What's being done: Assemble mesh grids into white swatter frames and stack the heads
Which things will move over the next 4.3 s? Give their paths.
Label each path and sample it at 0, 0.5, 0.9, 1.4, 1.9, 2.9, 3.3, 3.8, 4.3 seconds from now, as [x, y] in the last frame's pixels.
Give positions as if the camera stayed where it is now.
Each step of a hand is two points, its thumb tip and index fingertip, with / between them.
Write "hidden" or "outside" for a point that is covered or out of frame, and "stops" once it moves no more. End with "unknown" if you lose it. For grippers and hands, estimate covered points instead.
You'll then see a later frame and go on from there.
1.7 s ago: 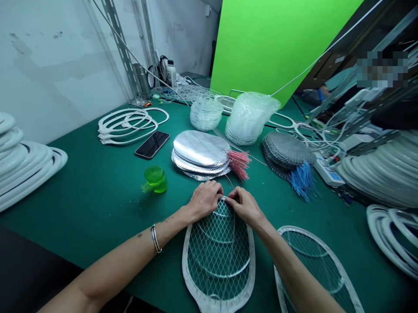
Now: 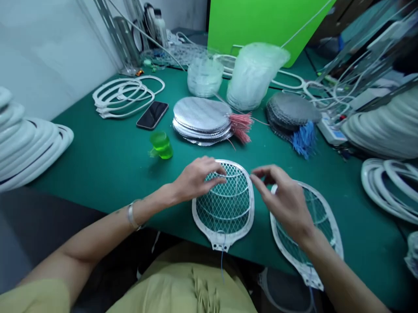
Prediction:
silver mesh sheet with red wire: hidden hidden hidden hidden hidden hidden [201, 114] [201, 110] [240, 150]
left hand: [225, 186]/[222, 180] [205, 230]/[215, 234] [205, 230]/[215, 235] [212, 239]/[215, 239] [211, 237]/[212, 238] [215, 179]/[216, 163] [217, 122]/[214, 116] [213, 106]/[210, 108] [223, 136]/[219, 136]
right hand: [247, 182]/[248, 179] [236, 260]/[224, 250] [235, 257]/[225, 249] [225, 234]/[234, 241] [225, 232]/[233, 237] [238, 220]/[244, 189] [260, 103]/[261, 110] [252, 80]/[248, 86] [249, 163]/[242, 159]

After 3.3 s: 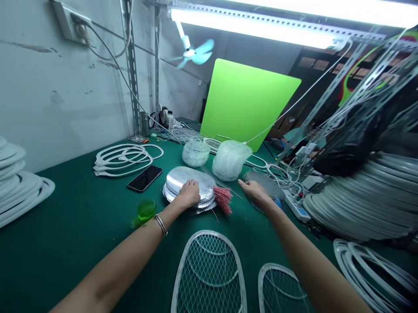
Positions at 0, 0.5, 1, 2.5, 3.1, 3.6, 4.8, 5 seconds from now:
white swatter frame with mesh: [210, 278] [210, 278] [210, 278] [210, 278] [210, 278] [210, 278] [212, 290] [211, 288]
silver mesh sheet with red wire: [191, 181] [192, 178] [222, 227] [212, 292] [213, 290] [212, 286] stops
left hand: [204, 189]/[201, 183] [202, 178]/[199, 177] [208, 212]/[205, 209] [227, 274]/[223, 248] [228, 276]/[224, 246] [224, 277]/[223, 248] outside outside
right hand: [237, 181]/[239, 185] [230, 165]/[228, 167] [230, 245]/[225, 236] outside outside outside outside/[197, 281] outside/[197, 280]

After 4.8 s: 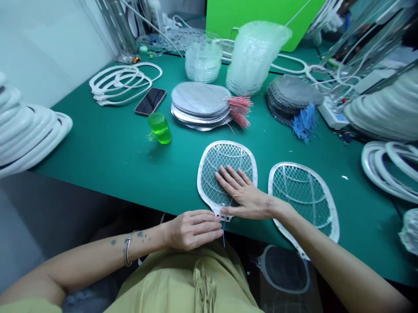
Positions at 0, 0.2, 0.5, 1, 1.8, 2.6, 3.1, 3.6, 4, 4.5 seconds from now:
white swatter frame with mesh: [303, 204] [303, 204] [303, 204] [303, 204] hidden [246, 180] [231, 179] [228, 179] stops
left hand: [215, 238]/[225, 235] [217, 237]/[226, 235] [219, 238]/[226, 238] [224, 249]/[231, 245] [224, 184]/[229, 165] [222, 160]/[224, 155] [211, 159]/[208, 163] [205, 159]/[203, 162] [203, 158]/[202, 163] [201, 162]/[198, 169]

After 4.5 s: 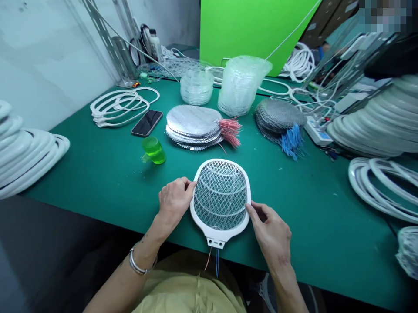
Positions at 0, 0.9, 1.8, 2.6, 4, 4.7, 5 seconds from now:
white swatter frame with mesh: [221, 199] [220, 198] [219, 197] hidden [221, 199] [227, 196] [229, 201]
white swatter frame with mesh: [221, 197] [220, 197] [219, 196] hidden [221, 199] [227, 195] [229, 200]
small green bottle: [154, 150] [154, 150] [154, 150] [159, 157] [218, 146] [265, 180] [252, 151]
left hand: [194, 182]/[192, 189] [194, 186]/[190, 190] [200, 218]/[205, 178] [174, 166]/[166, 144] [227, 153]/[225, 132] [268, 188]/[282, 168] [264, 167]/[257, 135]
right hand: [249, 204]/[250, 206] [249, 207]/[253, 206] [223, 227]/[241, 190] unknown

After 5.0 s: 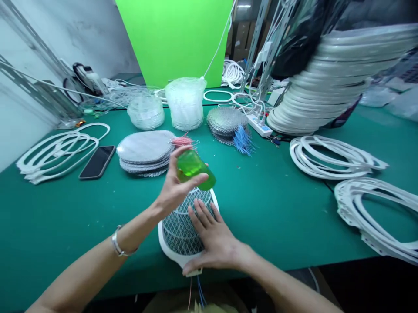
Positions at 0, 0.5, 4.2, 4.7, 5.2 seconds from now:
white swatter frame with mesh: [189, 223] [187, 215] hidden hidden hidden
white swatter frame with mesh: [189, 223] [187, 214] hidden hidden hidden
silver mesh sheet with red wire: [189, 221] [187, 212] hidden hidden hidden
small green bottle: [195, 169] [219, 242] [104, 196] stops
empty white swatter frame: hidden hidden [49, 156] [53, 158] [162, 220]
empty white swatter frame: hidden hidden [49, 159] [53, 161] [124, 230]
left hand: [207, 181]/[194, 153] [225, 259]/[229, 230] [35, 157]/[29, 154] [56, 163]/[53, 158] [131, 252]/[143, 231]
right hand: [186, 259]/[190, 205] [206, 217]/[198, 195] unknown

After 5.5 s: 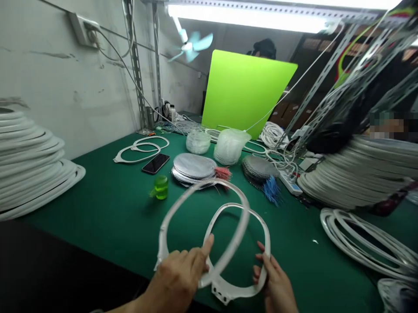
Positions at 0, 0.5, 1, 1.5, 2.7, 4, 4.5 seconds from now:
small green bottle: [161, 188] [161, 185] [138, 178] stops
empty white swatter frame: [204, 233] [195, 238] [195, 238] [177, 231] [170, 220] [165, 224] [165, 224]
empty white swatter frame: [236, 250] [242, 256] [248, 262] [227, 245] [236, 254] [225, 245] [225, 245]
left hand: [198, 257]/[216, 235] [177, 195]/[160, 172] [155, 182]/[129, 161] [167, 242]/[166, 212] [150, 202]/[147, 196] [213, 247]/[227, 234] unknown

